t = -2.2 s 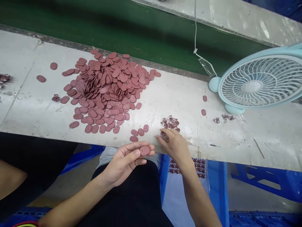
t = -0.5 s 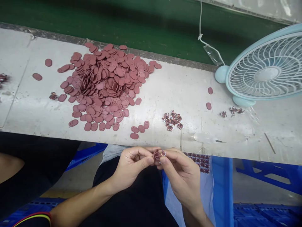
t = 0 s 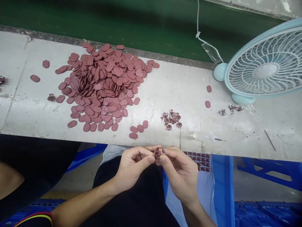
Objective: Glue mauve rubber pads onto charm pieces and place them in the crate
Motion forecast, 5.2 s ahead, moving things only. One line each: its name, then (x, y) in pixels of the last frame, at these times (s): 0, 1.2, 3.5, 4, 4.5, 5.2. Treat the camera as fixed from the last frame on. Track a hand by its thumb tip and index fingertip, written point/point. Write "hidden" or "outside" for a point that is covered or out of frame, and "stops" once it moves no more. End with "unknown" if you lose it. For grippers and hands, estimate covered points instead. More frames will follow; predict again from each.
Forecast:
translucent glue bottle: (203, 136) (203, 136) hidden (221, 189) (220, 180) (208, 134)
mauve oval rubber pad: (145, 124) hidden (172, 161) (172, 161) (171, 160) (152, 146)
small red and silver charm: (160, 153) (172, 173) hidden hidden hidden hidden
left hand: (154, 157)/(154, 160) (156, 128)/(157, 124) (168, 164)/(174, 154) (168, 164)/(174, 154) (166, 162)/(172, 153) (148, 148)/(154, 141)
right hand: (162, 157)/(159, 153) (173, 173)/(172, 173) unknown

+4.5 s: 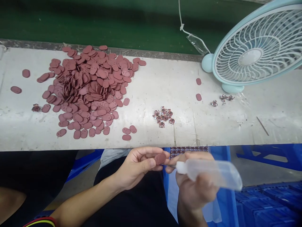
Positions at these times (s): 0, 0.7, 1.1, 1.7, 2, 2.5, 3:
translucent glue bottle: (209, 173) (199, 127) stops
mauve oval rubber pad: (160, 158) (143, 147) (145, 147) (151, 152) (151, 154) (153, 154) (152, 151)
small red and silver charm: (172, 121) (172, 121) (175, 131) (157, 150) (156, 152) (156, 153) (157, 150)
left hand: (157, 161)/(163, 151) (140, 148)/(145, 141) (143, 147)/(147, 140) (151, 158)/(152, 145) (150, 159)/(148, 158) (152, 159)/(151, 160) (152, 154)/(151, 155)
right hand: (205, 171)/(191, 156) (175, 123)/(176, 116) (173, 133)/(175, 132) (156, 156)/(157, 152) (154, 160)/(156, 153) (155, 161)/(158, 155) (154, 156)/(157, 150)

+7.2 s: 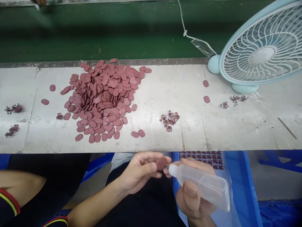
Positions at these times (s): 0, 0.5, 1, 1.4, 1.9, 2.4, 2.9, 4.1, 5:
translucent glue bottle: hidden hidden (210, 174) (213, 131) (208, 130) stops
mauve oval rubber pad: (161, 163) (162, 163) (161, 163) (152, 156) (144, 154) (141, 151) (144, 152) (151, 154) (152, 155)
small red and silver charm: hidden hidden hidden hidden hidden (165, 132) (166, 130) (154, 153) (156, 153)
left hand: (158, 165)/(163, 156) (159, 165)/(164, 156) (158, 163)/(163, 155) (149, 157)/(153, 149) (141, 153)/(147, 146) (138, 151)/(144, 146) (143, 152)/(147, 147) (150, 159)/(149, 153) (151, 159)/(151, 161)

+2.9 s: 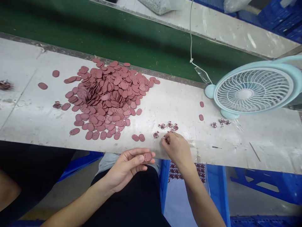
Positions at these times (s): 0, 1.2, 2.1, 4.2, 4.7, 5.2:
translucent glue bottle: (201, 144) (201, 144) (201, 144) (201, 144) (201, 144) (213, 153)
mauve oval rubber pad: (147, 156) (155, 158) (157, 159) hidden hidden hidden
mauve oval rubber pad: (135, 137) (135, 137) (135, 137) (136, 152) (135, 156) (162, 167)
small red and silver charm: (166, 138) (159, 158) (160, 158) (168, 188) (177, 184) hidden
left hand: (146, 156)/(150, 152) (153, 164)/(152, 158) (154, 163)/(154, 165) (137, 149)/(138, 145) (135, 154)/(139, 147) (161, 170)/(166, 161)
right hand: (165, 138)/(165, 140) (160, 165)/(160, 156) (160, 165)/(162, 159) (166, 185)/(167, 186) (187, 185)/(182, 186) (226, 153)/(214, 149)

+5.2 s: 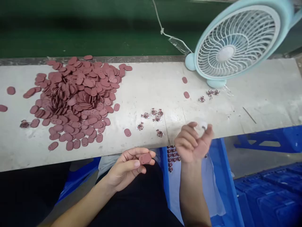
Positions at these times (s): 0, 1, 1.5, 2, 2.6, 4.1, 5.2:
translucent glue bottle: (200, 129) (182, 167) (181, 169) (185, 162) (186, 123) stops
mauve oval rubber pad: (145, 158) (135, 157) (135, 157) (135, 157) (126, 151) (140, 154) (141, 152)
small red and silver charm: (160, 134) (160, 134) (160, 134) (160, 134) (160, 134) (149, 153) (149, 151)
left hand: (142, 162)/(147, 151) (142, 161)/(147, 149) (142, 162)/(146, 150) (141, 162)/(146, 150) (130, 154)/(134, 144) (143, 161)/(141, 159) (140, 156)/(140, 152)
right hand: (210, 126)/(196, 126) (169, 163)/(165, 151) (169, 166)/(165, 153) (179, 158)/(170, 149) (170, 134)/(167, 129) (147, 158)/(143, 152) (151, 156)/(149, 150)

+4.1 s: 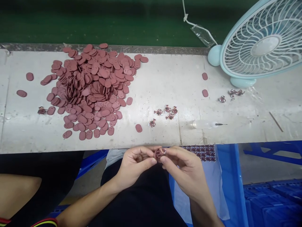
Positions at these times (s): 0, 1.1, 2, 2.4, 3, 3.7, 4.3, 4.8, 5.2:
translucent glue bottle: (203, 124) (203, 124) (203, 124) (203, 124) (203, 124) (196, 141) (187, 151) (190, 159) (187, 168)
mauve oval rubber pad: (139, 128) (139, 128) (139, 126) (137, 126) (141, 143) (149, 145) hidden hidden hidden
small red and silver charm: (161, 153) (162, 150) (181, 166) (182, 167) (187, 163) hidden hidden hidden hidden
left hand: (156, 160)/(154, 158) (153, 155)/(154, 151) (139, 128)/(140, 120) (139, 129)/(138, 124) (140, 143)/(140, 140) (154, 149)/(159, 135) (137, 139)/(142, 136) (140, 155)/(143, 153) (145, 140)/(146, 134)
right hand: (162, 158)/(158, 151) (166, 156)/(165, 149) (180, 166)/(181, 165) (179, 165)/(181, 164) (208, 162)/(198, 158) (207, 132)/(190, 133) (195, 144)/(179, 144) (200, 154)/(184, 154) (197, 166)/(182, 165)

